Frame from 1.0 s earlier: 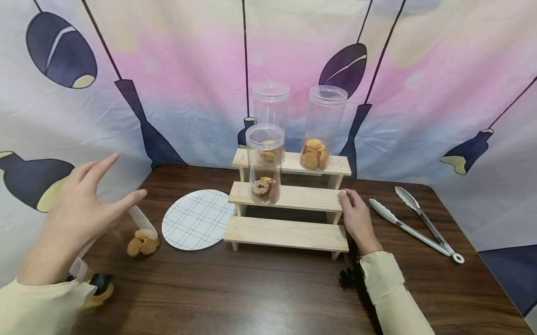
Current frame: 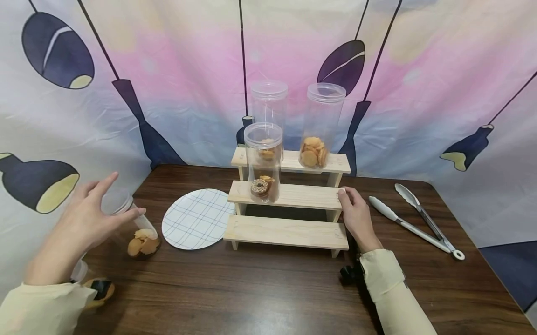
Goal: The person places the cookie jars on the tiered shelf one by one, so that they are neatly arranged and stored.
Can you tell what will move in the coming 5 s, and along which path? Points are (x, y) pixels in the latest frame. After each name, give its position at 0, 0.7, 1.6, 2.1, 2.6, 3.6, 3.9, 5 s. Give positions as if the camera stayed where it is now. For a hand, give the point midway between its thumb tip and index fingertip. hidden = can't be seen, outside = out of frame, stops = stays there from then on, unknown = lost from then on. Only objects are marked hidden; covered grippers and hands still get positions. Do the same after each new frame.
tall clear jar of round cookies: (131, 226) (131, 225) (130, 225) (130, 225) (139, 219) (246, 203) (283, 198) (317, 173)
left hand: (120, 189) (121, 194) (122, 196) (120, 196) (131, 188) (249, 181) (293, 173) (333, 145)

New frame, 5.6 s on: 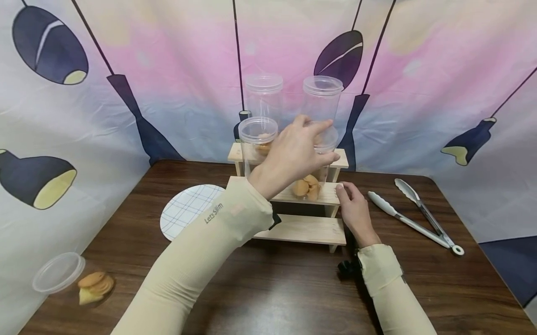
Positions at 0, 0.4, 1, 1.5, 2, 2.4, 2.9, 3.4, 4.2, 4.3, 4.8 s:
left hand: (329, 138) (329, 136) (329, 135) (329, 135) (330, 130) (328, 132) (287, 157) (162, 184) (90, 239) (88, 240) (77, 249)

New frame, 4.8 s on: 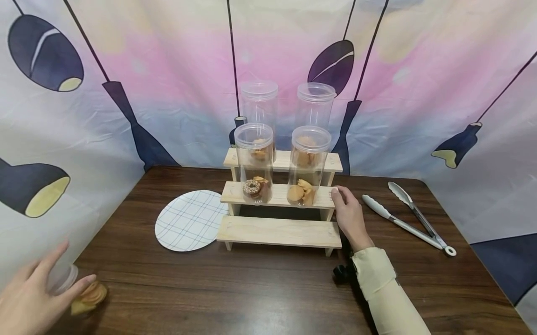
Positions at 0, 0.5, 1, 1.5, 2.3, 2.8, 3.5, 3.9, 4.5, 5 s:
short clear jar of assorted cookies: (74, 288) (75, 287) (76, 287) (77, 286) (90, 272) (122, 255) (175, 228) (210, 218) (245, 220) (258, 221)
left hand: (70, 257) (68, 269) (70, 267) (71, 268) (83, 251) (118, 237) (172, 212) (207, 204) (245, 210) (262, 212)

